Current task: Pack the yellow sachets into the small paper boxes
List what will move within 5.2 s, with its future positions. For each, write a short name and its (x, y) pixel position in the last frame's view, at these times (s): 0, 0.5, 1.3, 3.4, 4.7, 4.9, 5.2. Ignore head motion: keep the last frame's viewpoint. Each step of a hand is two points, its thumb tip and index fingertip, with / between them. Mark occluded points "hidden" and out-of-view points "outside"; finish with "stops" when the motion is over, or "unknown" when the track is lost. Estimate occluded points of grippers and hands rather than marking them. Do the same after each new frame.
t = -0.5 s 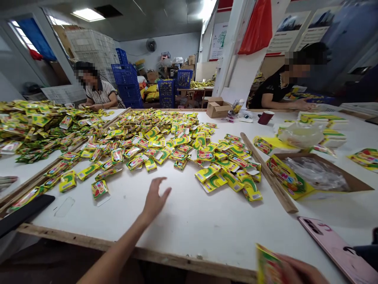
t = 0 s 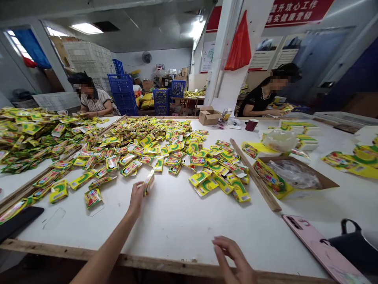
small yellow crayon box: (149, 182) (175, 233) (175, 239) hidden hidden hidden hidden
small yellow crayon box: (200, 177) (200, 177) (200, 177) (200, 177) (175, 230) (177, 232) (174, 239)
left hand: (147, 182)/(146, 182) (171, 227)/(169, 210) (173, 226)/(176, 222) (177, 227)/(179, 227) (171, 227)/(169, 212) (174, 232)/(173, 214) (172, 228)/(174, 223)
right hand: (214, 248)/(211, 243) (180, 225)/(183, 213) (180, 222)/(178, 226) (277, 267)/(274, 257) (183, 225)/(187, 219) (186, 228)/(186, 220) (181, 224)/(179, 223)

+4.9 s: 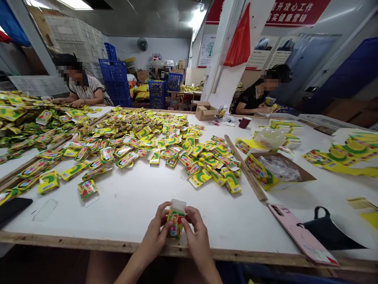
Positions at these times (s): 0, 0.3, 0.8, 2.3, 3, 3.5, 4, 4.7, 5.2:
small yellow crayon box: (175, 221) (172, 226) (172, 229) hidden hidden hidden hidden hidden hidden
small yellow crayon box: hidden hidden (170, 155) (170, 155) (170, 155) (170, 155) (170, 155) (165, 177) (176, 225)
bunch of yellow crayon boxes: (142, 138) (142, 138) (142, 138) (142, 138) (124, 140) (129, 150) (145, 160) (150, 158) (150, 158)
left hand: (173, 220)/(171, 204) (171, 216)/(173, 212) (170, 215)/(172, 212) (96, 144)/(92, 141) unknown
right hand: (184, 217)/(183, 210) (180, 213)/(177, 213) (178, 215)/(175, 213) unknown

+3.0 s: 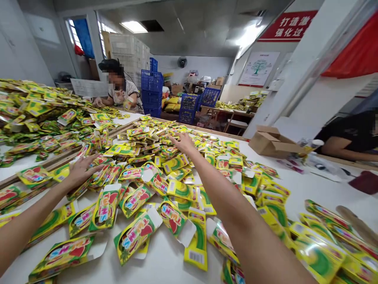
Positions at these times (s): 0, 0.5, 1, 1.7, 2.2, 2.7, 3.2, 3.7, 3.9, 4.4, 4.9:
small yellow crayon box: (174, 219) (174, 219) (174, 219) outside hidden outside hidden hidden hidden hidden hidden
small yellow crayon box: (136, 235) (136, 235) (136, 235) (136, 235) (136, 235) (136, 235) (136, 235) (136, 235) (136, 235) (136, 235) outside
bunch of yellow crayon boxes: (142, 167) (145, 191) (171, 247) outside stops
right hand: (170, 138)/(176, 134) (166, 167)/(171, 155) (205, 250)/(201, 216) outside unknown

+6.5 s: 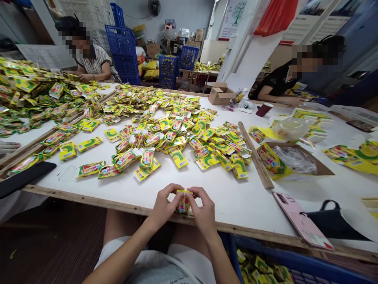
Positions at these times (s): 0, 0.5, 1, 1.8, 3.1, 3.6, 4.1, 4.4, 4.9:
small yellow crayon box: (147, 158) (147, 158) (147, 160) (185, 191) (186, 203) (186, 203) hidden hidden hidden
small yellow crayon box: (147, 170) (147, 170) (147, 170) (147, 170) (147, 170) (147, 170) (164, 177) (188, 195) (191, 197)
left hand: (182, 192)/(185, 190) (180, 194)/(183, 188) (150, 164)/(145, 154) (188, 208)/(180, 182) (186, 192)/(187, 190) (184, 197)/(188, 194) (164, 185)/(163, 170) (178, 197)/(179, 185) (181, 194)/(181, 189)
right hand: (188, 192)/(187, 191) (198, 199)/(194, 196) unknown

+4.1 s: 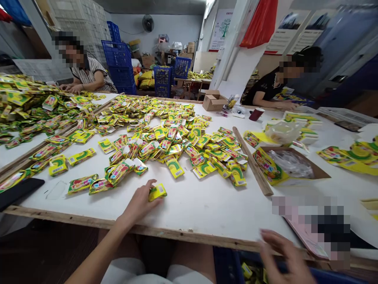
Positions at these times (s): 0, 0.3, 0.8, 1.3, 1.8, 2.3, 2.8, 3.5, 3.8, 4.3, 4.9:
small yellow crayon box: (156, 192) (177, 212) (180, 215) (179, 215) (178, 214) (182, 215) hidden hidden hidden hidden hidden
small yellow crayon box: (175, 168) (175, 168) (175, 168) (175, 168) (175, 168) (175, 168) (175, 168) (173, 210) stops
left hand: (159, 198)/(158, 181) (173, 212)/(175, 197) (177, 207)/(177, 202) (176, 203)/(178, 202) (178, 197)/(178, 197) (175, 204)/(178, 202) (173, 202)/(175, 200) (171, 200)/(166, 189) (173, 203)/(173, 197) (169, 199)/(171, 194) (171, 197)/(172, 196)
right hand: (258, 242)/(260, 232) (176, 214)/(172, 205) (187, 206)/(185, 201) (184, 203)/(181, 201) (183, 197)/(181, 199) (189, 205)/(185, 206) (197, 191)/(198, 186) (181, 203)/(182, 196) (181, 201)/(180, 199) (179, 201)/(176, 198) (177, 197)/(176, 199)

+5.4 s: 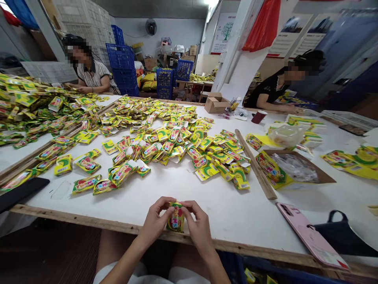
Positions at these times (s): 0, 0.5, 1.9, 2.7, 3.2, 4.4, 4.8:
small yellow crayon box: (121, 174) (129, 173) (169, 217) (171, 216) hidden hidden hidden
small yellow crayon box: hidden hidden (128, 169) (128, 169) (135, 174) (172, 216) (171, 216)
left hand: (173, 206)/(175, 201) (138, 177)/(129, 163) (168, 203)/(171, 203) (166, 205)/(169, 199) (139, 181)/(132, 166) (173, 206)/(177, 198) (173, 203)/(174, 203)
right hand: (187, 207)/(183, 206) (232, 229)/(232, 225) (175, 207)/(173, 203) (183, 209)/(181, 207) unknown

